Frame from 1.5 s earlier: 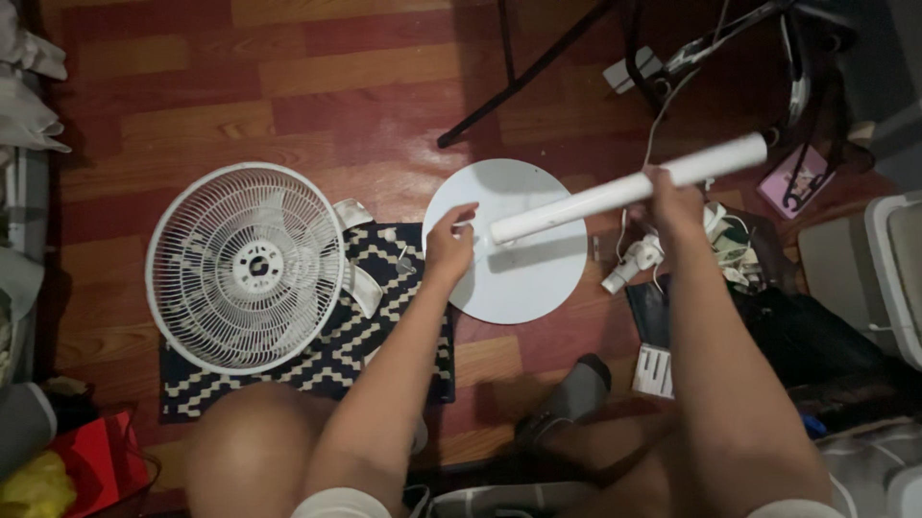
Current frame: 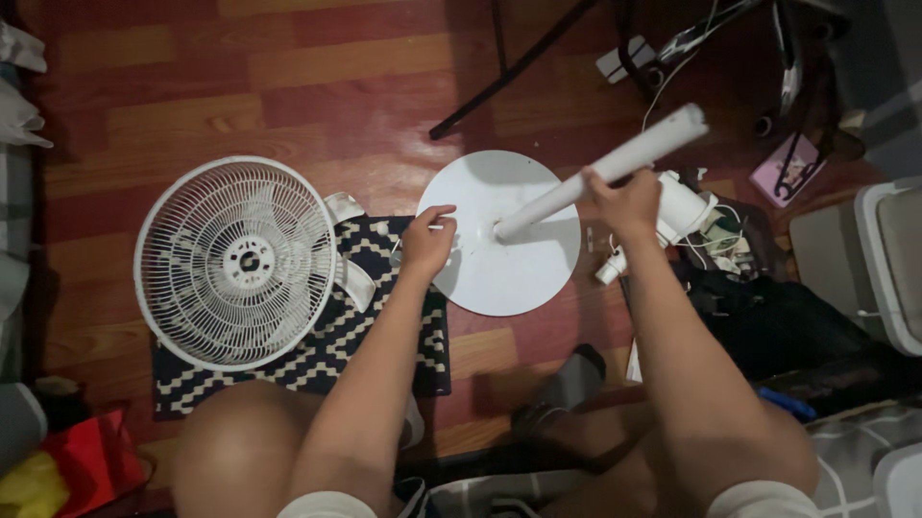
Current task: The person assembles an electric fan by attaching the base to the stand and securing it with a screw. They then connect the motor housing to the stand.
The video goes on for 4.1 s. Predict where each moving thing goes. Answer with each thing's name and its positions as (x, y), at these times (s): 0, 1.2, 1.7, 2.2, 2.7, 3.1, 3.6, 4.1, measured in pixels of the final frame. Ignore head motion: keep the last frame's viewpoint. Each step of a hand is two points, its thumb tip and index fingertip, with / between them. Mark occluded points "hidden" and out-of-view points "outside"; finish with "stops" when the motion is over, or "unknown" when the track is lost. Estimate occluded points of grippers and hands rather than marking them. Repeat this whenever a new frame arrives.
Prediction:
white fan stand pole: (602, 173) (542, 192) (545, 189) (547, 190) (543, 188) (548, 190) (606, 168) (625, 183)
round white fan base with dark underside: (498, 233) (498, 233) (498, 233) (498, 227) (497, 222) (496, 224) (503, 219) (476, 227)
left hand: (449, 221)/(451, 208) (449, 239)/(445, 222) (450, 245)/(445, 227) (448, 274)/(425, 251) (448, 265)/(443, 262) (436, 255)/(436, 267) (442, 239)/(434, 247) (441, 215)/(425, 218)
right hand: (585, 172)/(607, 174) (516, 203)/(541, 193) (522, 203)/(546, 195) (519, 204)/(548, 188) (514, 199)/(539, 187) (518, 201)/(540, 189) (578, 179)/(596, 179) (619, 172)/(622, 177)

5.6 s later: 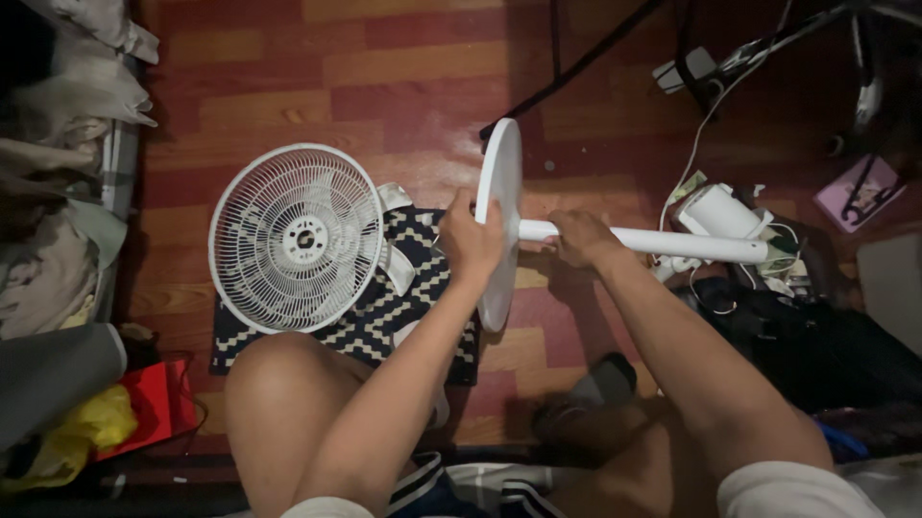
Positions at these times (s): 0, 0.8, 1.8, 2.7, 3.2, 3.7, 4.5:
round white fan base with dark underside: (500, 226) (515, 222) (538, 217) (526, 217) (526, 231) (533, 232) (534, 236)
L-shaped metal screw with washer: (437, 245) (437, 245) (437, 246) (460, 225) (483, 222) (502, 237) (519, 242)
left hand: (492, 199)/(482, 201) (495, 188)/(485, 193) (441, 253)/(431, 232) (466, 221)/(451, 217) (497, 228)/(478, 219) (504, 236)/(500, 222) (508, 242)/(514, 226)
right hand: (548, 244)/(547, 222) (547, 238)/(548, 221) (567, 235)/(567, 224) (557, 236)/(556, 223) (559, 243)/(554, 235) (566, 248)/(559, 233) (568, 254)/(559, 235)

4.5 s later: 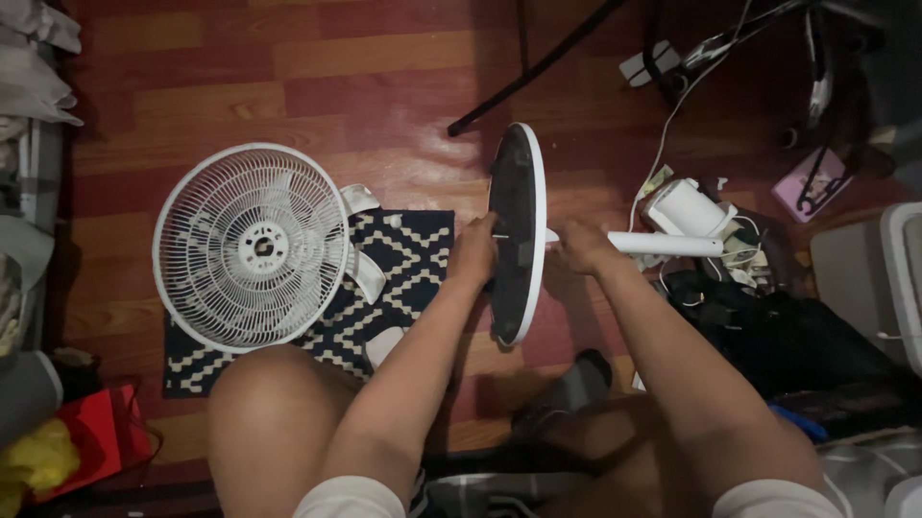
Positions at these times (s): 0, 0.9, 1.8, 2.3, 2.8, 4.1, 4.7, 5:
left hand: (490, 239)/(497, 222) (496, 240)/(495, 225) (504, 237)/(502, 223) (500, 235)/(505, 231) (498, 246)/(499, 244) (491, 234)/(497, 224) (496, 230)/(509, 224) (504, 226)/(507, 224)
right hand: (551, 249)/(541, 230) (557, 246)/(551, 234) (559, 247)/(554, 236) (556, 250)/(550, 233) (557, 251)/(554, 239) (555, 252)/(552, 234) (561, 246)/(559, 236) (565, 253)/(565, 244)

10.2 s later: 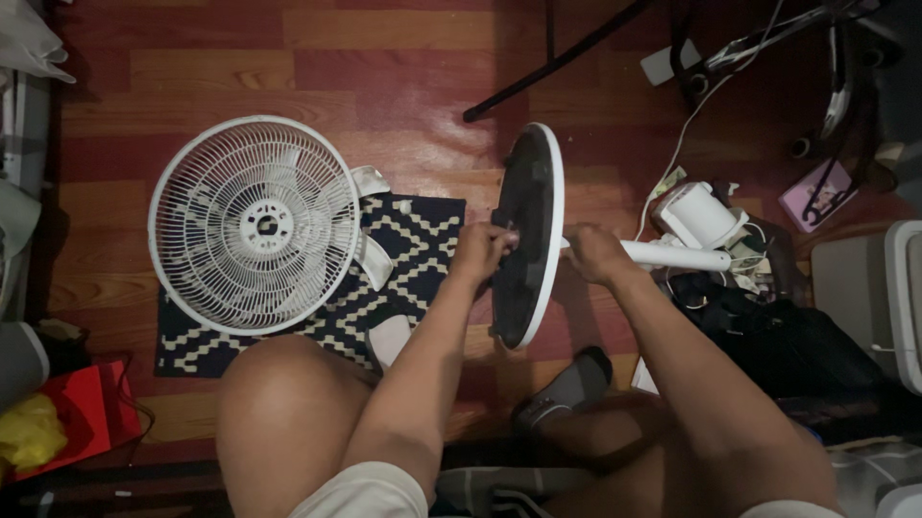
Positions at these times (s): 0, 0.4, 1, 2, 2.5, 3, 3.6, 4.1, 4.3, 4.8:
left hand: (513, 235)/(514, 236) (510, 224)/(506, 243) (502, 233)/(503, 217) (507, 236)/(506, 237) (510, 229)/(511, 227) (505, 243)/(506, 227) (500, 236)/(498, 226) (507, 232)/(507, 233) (508, 235)/(500, 222) (514, 236)/(514, 234)

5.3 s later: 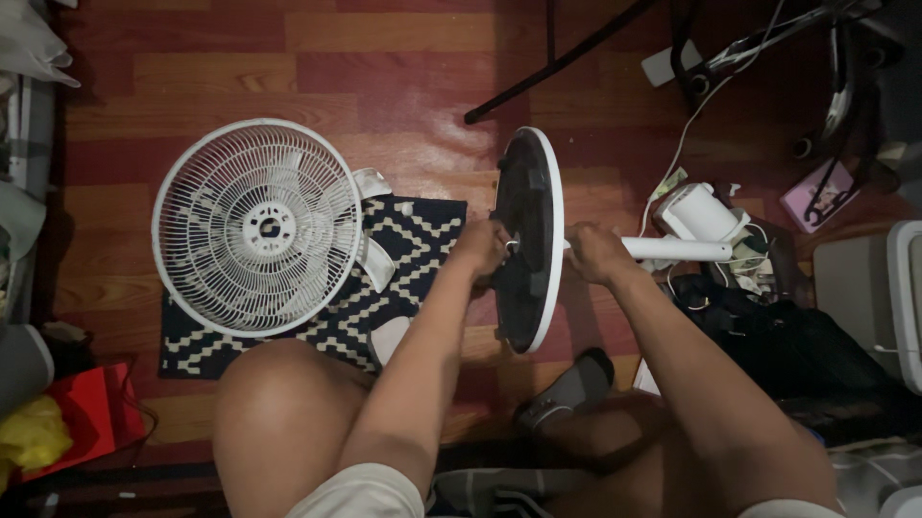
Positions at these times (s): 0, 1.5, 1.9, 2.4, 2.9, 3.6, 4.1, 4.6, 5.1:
left hand: (498, 241)/(506, 242) (522, 220)/(511, 235) (520, 252)/(509, 248) (497, 228)/(498, 251) (509, 229)/(503, 231) (513, 253)/(508, 249) (506, 251)/(502, 239) (499, 241)/(510, 229) (517, 230)/(512, 220)

